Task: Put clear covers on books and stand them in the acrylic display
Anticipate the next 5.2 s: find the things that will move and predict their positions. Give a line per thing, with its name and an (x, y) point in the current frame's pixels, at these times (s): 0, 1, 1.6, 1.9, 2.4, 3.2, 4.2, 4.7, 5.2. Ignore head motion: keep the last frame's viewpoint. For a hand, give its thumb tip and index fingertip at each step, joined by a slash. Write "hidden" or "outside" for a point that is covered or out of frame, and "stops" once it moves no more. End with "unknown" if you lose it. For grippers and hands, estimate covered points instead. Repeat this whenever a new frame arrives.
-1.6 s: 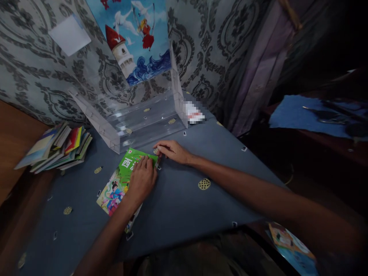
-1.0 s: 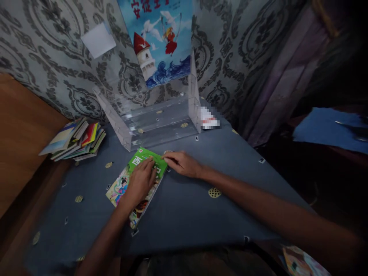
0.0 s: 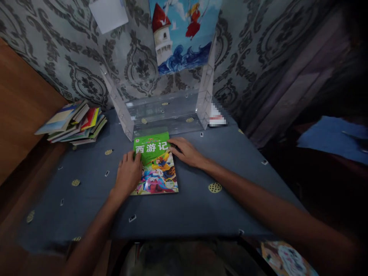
green Journey to the West book: (154, 163) (154, 163) (155, 162) (154, 163) (154, 164) (152, 173) (146, 160) (147, 159) (152, 169)
left hand: (140, 161)/(142, 155) (170, 192)/(174, 177) (169, 190)/(173, 178) (171, 191)/(173, 177) (145, 179)/(145, 168) (161, 212)/(156, 195) (160, 182)/(162, 174) (178, 184)/(172, 163) (158, 196)/(163, 186)
right hand: (169, 148)/(165, 142) (181, 186)/(170, 186) (180, 187)/(172, 186) (180, 189)/(174, 189) (173, 196)/(169, 186) (172, 169)/(173, 172) (159, 140)/(158, 144) (174, 148)/(168, 149) (185, 190)/(175, 184)

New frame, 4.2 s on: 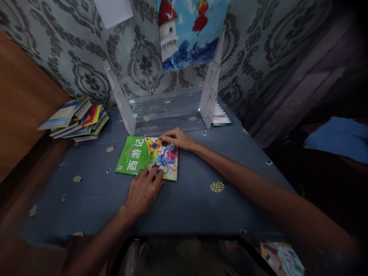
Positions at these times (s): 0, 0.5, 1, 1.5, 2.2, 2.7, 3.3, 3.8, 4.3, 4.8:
green Journey to the West book: (148, 157) (148, 157) (153, 166) (160, 162) (161, 161) (161, 161) (164, 165) (168, 163) (157, 172) (153, 169)
left hand: (161, 179)/(164, 171) (179, 183)/(174, 161) (159, 194)/(164, 184) (161, 185)/(163, 173) (164, 186)/(164, 171) (151, 162)/(146, 150) (146, 153)/(145, 151) (148, 152)/(149, 148) (149, 146)/(152, 139) (181, 164)/(179, 151)
right hand: (160, 138)/(159, 142) (176, 146)/(170, 147) (187, 188)/(177, 182) (187, 201)/(174, 194) (169, 150)/(165, 143) (171, 159)/(169, 146) (172, 160)/(170, 145) (181, 147)/(179, 138) (182, 141)/(180, 143) (183, 141)/(179, 145)

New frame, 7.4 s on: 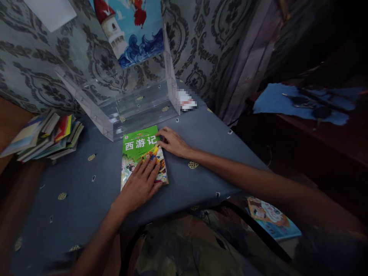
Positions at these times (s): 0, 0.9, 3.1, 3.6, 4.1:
green Journey to the West book: (143, 157) (142, 158) (143, 127) (137, 125) (144, 123)
left hand: (161, 182)/(162, 163) (127, 156)/(122, 148) unknown
right hand: (158, 141)/(154, 137) (160, 170)/(153, 156) (156, 105)/(155, 112) (148, 101)/(153, 108) (155, 98)/(155, 106)

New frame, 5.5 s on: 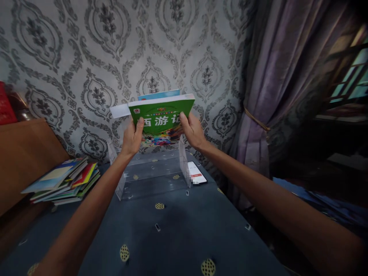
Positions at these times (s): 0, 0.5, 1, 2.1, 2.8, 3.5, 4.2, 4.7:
green Journey to the West book: (162, 123) (163, 126) (162, 131) (162, 135) stops
left hand: (142, 117)/(145, 115) (146, 119)/(148, 118) (148, 122)/(149, 125) (150, 140)/(144, 137) (151, 143)/(145, 137) (149, 144)/(146, 136) (144, 134)/(144, 134) (144, 134)/(144, 135)
right hand: (181, 113)/(175, 113) (180, 113)/(175, 115) (177, 115)/(174, 124) (179, 131)/(177, 129) (180, 141)/(178, 127) (180, 140)/(178, 127) (182, 136)/(180, 137) (183, 138)/(180, 137)

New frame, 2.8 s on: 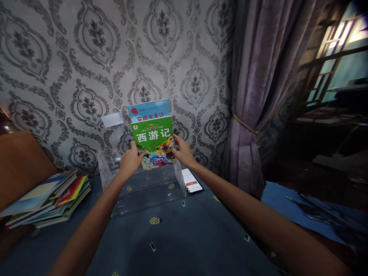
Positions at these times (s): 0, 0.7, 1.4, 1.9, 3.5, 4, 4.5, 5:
left hand: (143, 152)/(137, 146) (141, 153)/(138, 145) (135, 143)/(135, 143) (135, 144)/(135, 144) unknown
right hand: (172, 149)/(170, 134) (172, 147)/(170, 135) (174, 144)/(172, 145) (175, 146)/(172, 145) (128, 245)/(145, 252) (127, 247)/(144, 254) (126, 244)/(142, 256) (125, 243)/(143, 252)

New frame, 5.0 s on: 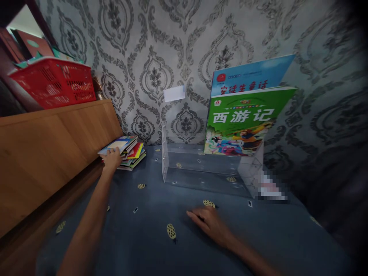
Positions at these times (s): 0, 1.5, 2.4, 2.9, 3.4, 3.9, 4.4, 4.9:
blue book with cream text panel: (117, 146) (139, 229) (175, 209) (178, 211) (182, 213) stops
left hand: (118, 156)/(118, 151) (106, 268)/(126, 257) (140, 217)/(156, 205) (196, 248)/(198, 221) (195, 243)/(199, 221) (192, 237)/(199, 220) (194, 242)/(199, 222) (193, 236)/(199, 221)
right hand: (187, 211)/(199, 227) (187, 213)/(199, 228) (194, 209)/(187, 198) (208, 236)/(197, 229) (213, 243)/(199, 233) (211, 243)/(199, 234) (210, 242)/(199, 233) (209, 240)/(199, 232)

